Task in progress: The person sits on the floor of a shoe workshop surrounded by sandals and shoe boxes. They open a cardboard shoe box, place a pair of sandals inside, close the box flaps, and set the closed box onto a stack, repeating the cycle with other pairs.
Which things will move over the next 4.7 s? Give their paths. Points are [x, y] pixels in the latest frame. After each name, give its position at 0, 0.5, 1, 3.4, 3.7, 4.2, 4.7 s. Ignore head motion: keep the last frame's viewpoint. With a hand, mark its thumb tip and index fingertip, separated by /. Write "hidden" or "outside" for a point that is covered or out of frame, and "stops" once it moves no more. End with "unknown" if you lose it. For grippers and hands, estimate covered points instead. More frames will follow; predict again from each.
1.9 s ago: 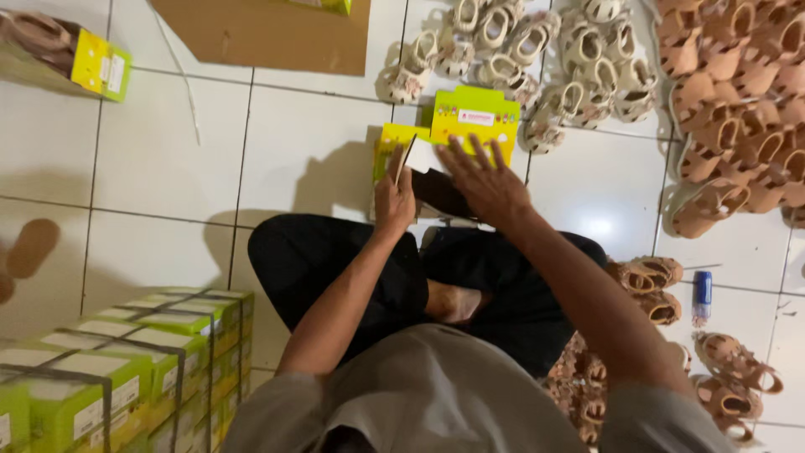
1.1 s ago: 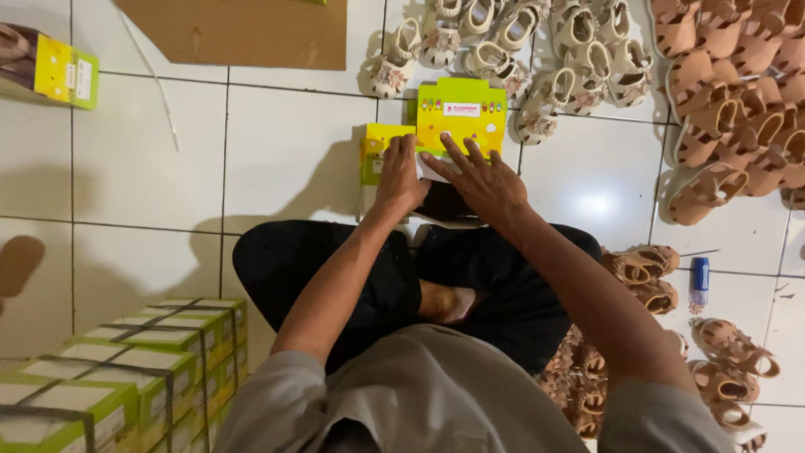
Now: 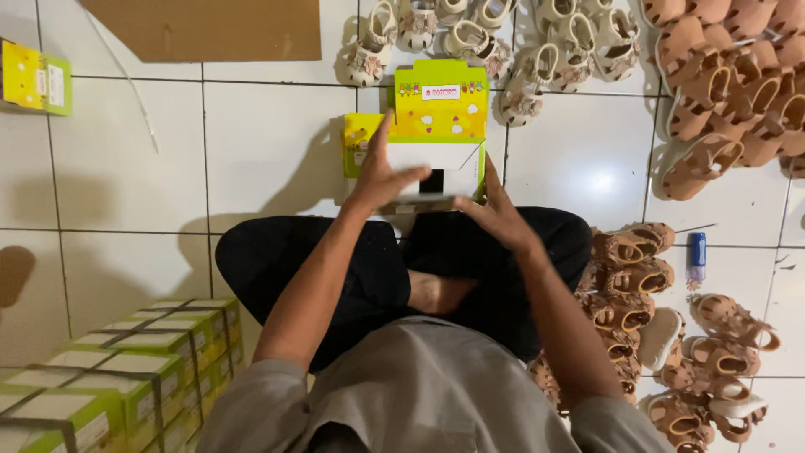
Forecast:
yellow-green cardboard shoe box: [434, 176] [439, 174] [449, 169] [426, 161] [456, 183] [452, 174] [418, 167]
left hand: [421, 169]/[385, 117] [423, 181]/[387, 134] [447, 211]/[428, 130] [398, 192]/[347, 145] [403, 203]/[381, 152] [418, 196]/[382, 118] [379, 197]/[346, 137]
right hand: [455, 206]/[480, 151] [452, 176]/[480, 154] [481, 165]/[490, 156] [653, 371]/[735, 258] [474, 238]/[467, 215] [476, 201]/[468, 179] [423, 207]/[430, 185]

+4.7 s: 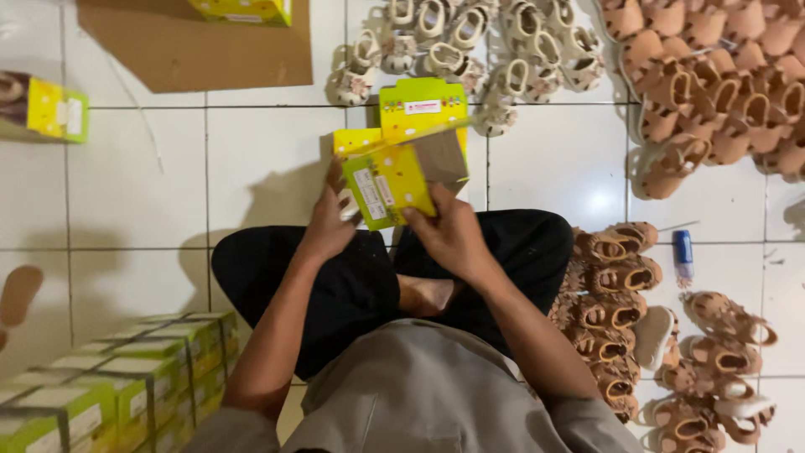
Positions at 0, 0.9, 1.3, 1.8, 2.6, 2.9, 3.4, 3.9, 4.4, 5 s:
yellow-green cardboard shoe box: [402, 176] [395, 172] [405, 188] [398, 191] [396, 195] [392, 198] [387, 202] [401, 170] stops
nested pair of cream sandals: [528, 45] [528, 45] [528, 45] [528, 45] [528, 45] [528, 45] [534, 28] [530, 150] [569, 153] [604, 151]
left hand: [368, 208]/[335, 154] [358, 193]/[344, 174] [362, 197]/[350, 174] [366, 205]/[350, 182] [366, 210]/[351, 189] [364, 211]/[352, 191] [355, 218]/[341, 197] [457, 157]/[481, 151] [480, 206]/[493, 201] [440, 279]/[440, 284]
right hand: [407, 210]/[413, 191] [490, 165]/[497, 157] [458, 174]/[462, 166] [483, 138]/[510, 105] [491, 134]/[512, 105] [536, 80]/[554, 59] [533, 67]/[536, 54] [527, 208]/[547, 189] [558, 203]/[576, 183] [549, 159]/[562, 150]

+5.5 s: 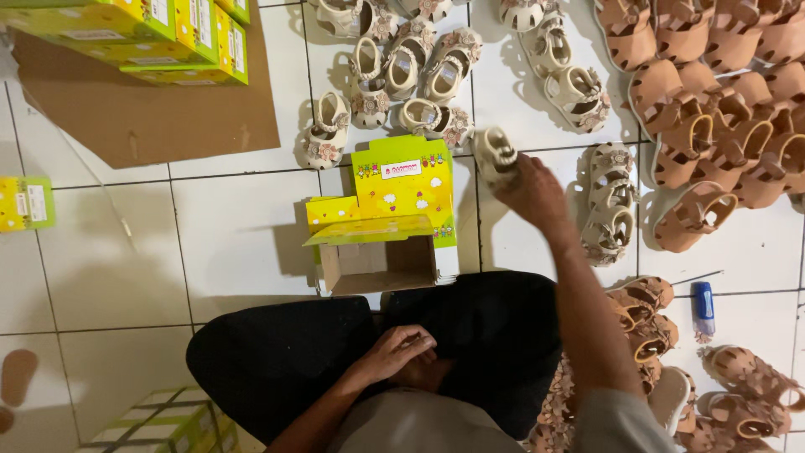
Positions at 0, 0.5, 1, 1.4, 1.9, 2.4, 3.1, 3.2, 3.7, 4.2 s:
cream flower sandal: [497, 157] [523, 163] [527, 165] [527, 165] [542, 162] [541, 164] [541, 164] [534, 165] [504, 217] [483, 275]
cream flower sandal: [450, 65] [450, 65] [450, 65] [450, 65] [450, 65] [459, 62] [459, 279] [448, 272] [404, 262] [406, 274]
left hand: [430, 341]/[432, 348] [424, 336]/[427, 349] [424, 335]/[425, 348] [425, 337]/[425, 350] [429, 336]/[431, 349] [431, 338]/[431, 346] [425, 258]/[478, 262] [405, 256]/[464, 261] [357, 253]/[420, 239] [359, 271]/[420, 256]
right hand: [494, 186]/[510, 158] [534, 194]/[546, 187] [500, 212]/[512, 185] [501, 214]/[513, 189] [519, 191]/[528, 176] [462, 80]/[462, 74] [584, 151]/[579, 162] [543, 156]/[552, 156] [520, 222]/[520, 204] [508, 279]/[500, 258]

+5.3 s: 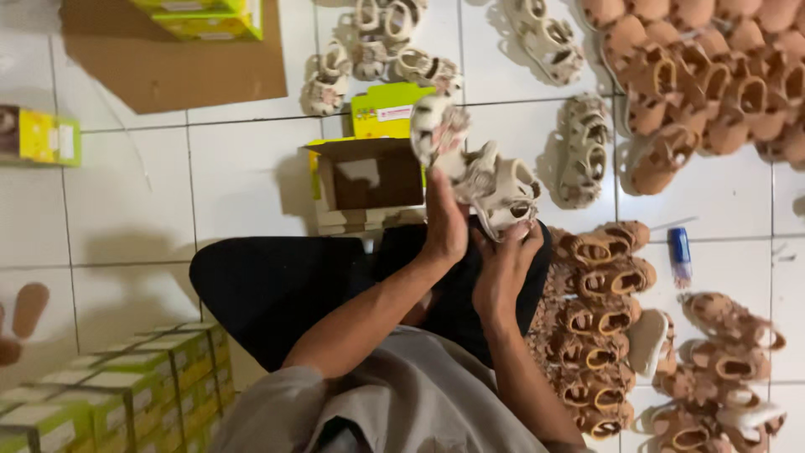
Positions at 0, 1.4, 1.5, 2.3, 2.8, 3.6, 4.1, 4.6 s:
cream flower sandal: [503, 195] [517, 154] stops
cream flower sandal: [447, 141] [494, 115] stops
cream flower sandal: hidden outside outside outside [440, 63] [292, 182] [271, 172] [292, 172]
cream flower sandal: hidden outside outside outside [498, 159] [351, 255] [333, 248] [395, 218]
left hand: [434, 173]/[448, 151] [308, 163]/[268, 123] [309, 164]/[269, 125] [301, 140]/[267, 111] [286, 141]/[298, 122] [249, 202]/[338, 169] [241, 194]/[318, 163] [262, 188]/[324, 163]
right hand: [513, 229]/[527, 211] outside outside outside [506, 153]/[493, 134] [352, 261]/[362, 258] [334, 259]/[350, 236] [430, 217]/[436, 180]

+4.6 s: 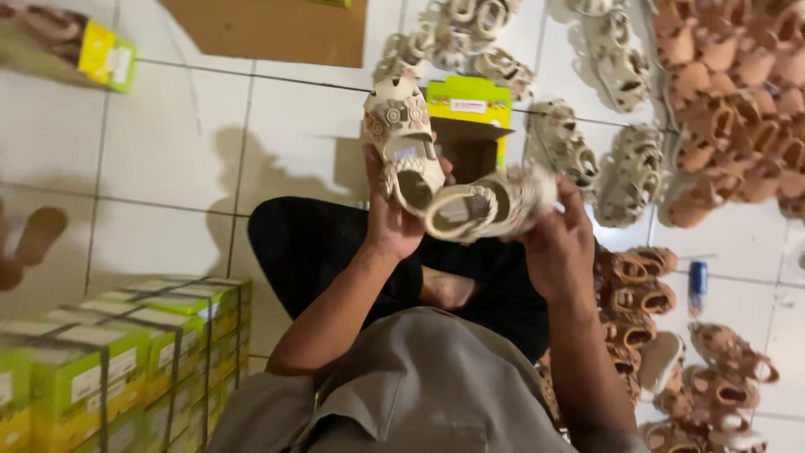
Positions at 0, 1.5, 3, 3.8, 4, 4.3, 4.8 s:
cream flower sandal: [404, 142] [392, 213] [420, 222] [432, 237] [446, 218] [445, 223] [443, 158]
cream flower sandal: [493, 205] [466, 262] [443, 153] [445, 144] stops
left hand: [364, 152]/[431, 140] [360, 210]/[407, 204] [429, 213]/[426, 184] [412, 184]/[453, 235] [395, 197]/[432, 198] [430, 209]/[434, 201] [420, 184]/[407, 172]
right hand: [536, 208]/[539, 176] [477, 271]/[477, 243] [472, 160]/[463, 152] [482, 253]/[460, 237] [475, 252]/[475, 214] [467, 258]/[466, 227] [469, 171]/[467, 148]

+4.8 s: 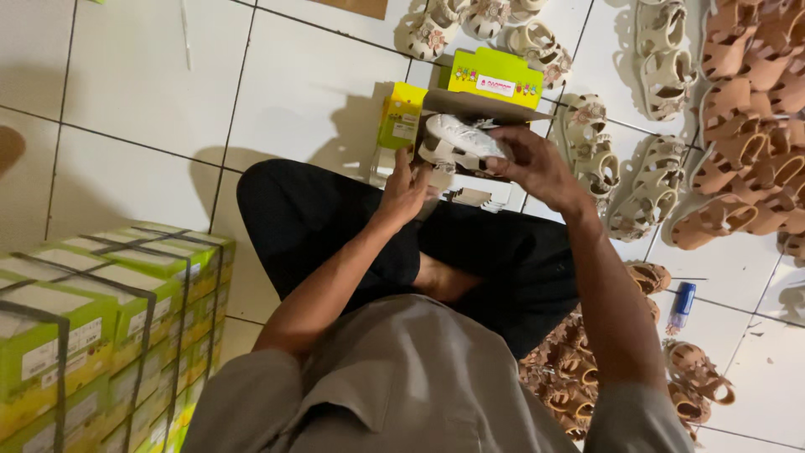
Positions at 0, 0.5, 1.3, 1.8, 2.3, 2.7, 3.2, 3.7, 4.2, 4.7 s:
yellow-green cardboard shoe box: [470, 138] [468, 140] [467, 142] [469, 144] [446, 256] [451, 283] [444, 298] [440, 302] [439, 298] [445, 292]
cream flower sandal: [463, 142] [463, 148] [458, 152] [450, 134] [448, 238] [447, 267] [444, 286] stops
cream flower sandal: [482, 126] [482, 126] [482, 126] [477, 151] [426, 266] [432, 292] [426, 307] [423, 311] [425, 309] hidden
left hand: [429, 164]/[416, 147] [430, 170]/[414, 150] [435, 163]/[412, 149] [433, 145]/[422, 130] [446, 215]/[437, 215] [431, 230]/[446, 229] [410, 270]/[438, 258] [417, 264]/[434, 256] [398, 277]/[426, 263] [415, 259]/[428, 256]
right hand: [488, 162]/[489, 134] [474, 177]/[482, 136] [476, 153]/[489, 142] [527, 179]/[530, 178] [484, 235]/[488, 211] [485, 263]/[488, 246] [492, 297]/[489, 271] [490, 283]/[483, 269] [479, 281]/[475, 271] [475, 307]/[479, 296]

